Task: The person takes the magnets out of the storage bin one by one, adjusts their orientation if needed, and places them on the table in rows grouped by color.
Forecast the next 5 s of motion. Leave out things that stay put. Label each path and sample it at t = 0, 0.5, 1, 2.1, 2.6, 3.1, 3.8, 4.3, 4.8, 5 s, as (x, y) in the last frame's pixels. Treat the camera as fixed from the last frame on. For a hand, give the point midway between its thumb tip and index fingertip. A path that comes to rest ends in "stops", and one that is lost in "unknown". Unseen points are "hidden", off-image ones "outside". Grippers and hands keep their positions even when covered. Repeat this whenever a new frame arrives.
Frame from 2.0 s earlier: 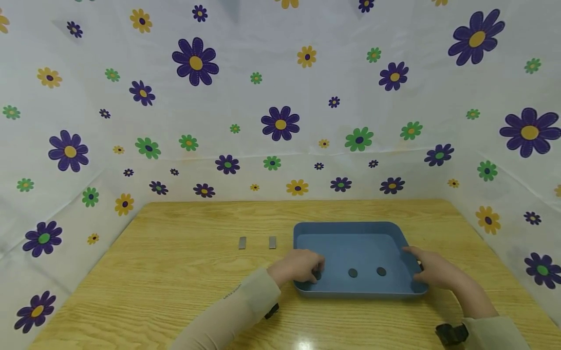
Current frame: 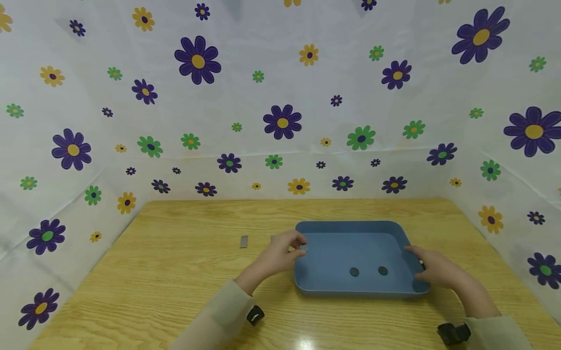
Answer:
round black magnet: (303, 249) (282, 253) (280, 259) (275, 267) stops
left hand: (307, 246) (287, 251) (283, 257) (278, 267) (278, 267) (284, 254) (313, 244) (334, 246) (348, 249) (351, 250)

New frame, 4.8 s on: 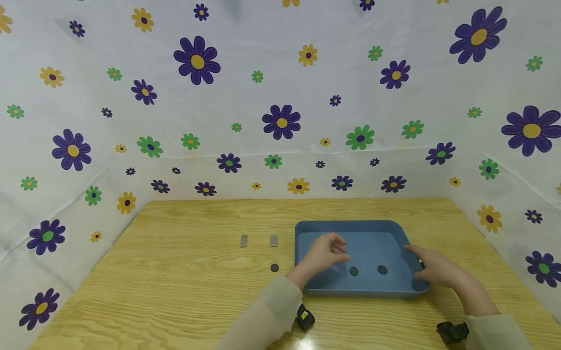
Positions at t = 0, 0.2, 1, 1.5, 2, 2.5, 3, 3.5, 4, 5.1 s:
round black magnet: (354, 271) (354, 271) (354, 271) (354, 271) (354, 271) (354, 271) (354, 270) (357, 259) (338, 253) (264, 253)
left hand: (348, 248) (351, 250) (353, 260) (354, 267) (354, 270) (354, 270) (354, 269) (358, 259) (340, 253) (267, 251)

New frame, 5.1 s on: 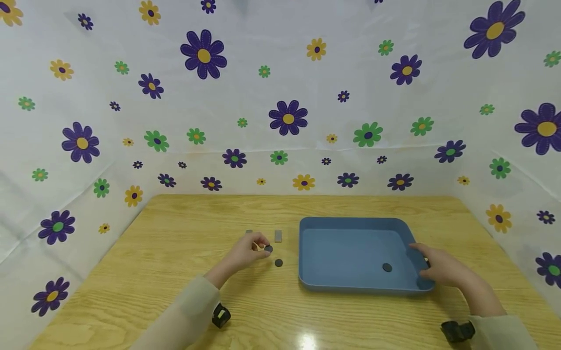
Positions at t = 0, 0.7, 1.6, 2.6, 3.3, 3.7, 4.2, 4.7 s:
round black magnet: (268, 249) (259, 257) (255, 260) stops
left hand: (272, 247) (262, 256) (260, 255) (319, 240) (362, 245) (382, 247) (388, 252) (386, 260)

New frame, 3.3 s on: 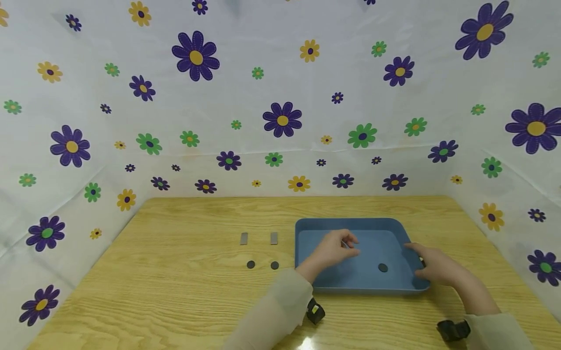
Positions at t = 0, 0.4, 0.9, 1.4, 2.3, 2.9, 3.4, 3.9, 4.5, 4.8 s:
round black magnet: (383, 267) (383, 267) (383, 267) (383, 267) (383, 271) (383, 271) (387, 261) (366, 244) (286, 240) (263, 243)
left hand: (358, 246) (377, 248) (384, 253) (381, 261) (383, 269) (383, 270) (387, 261) (367, 245) (290, 239) (266, 242)

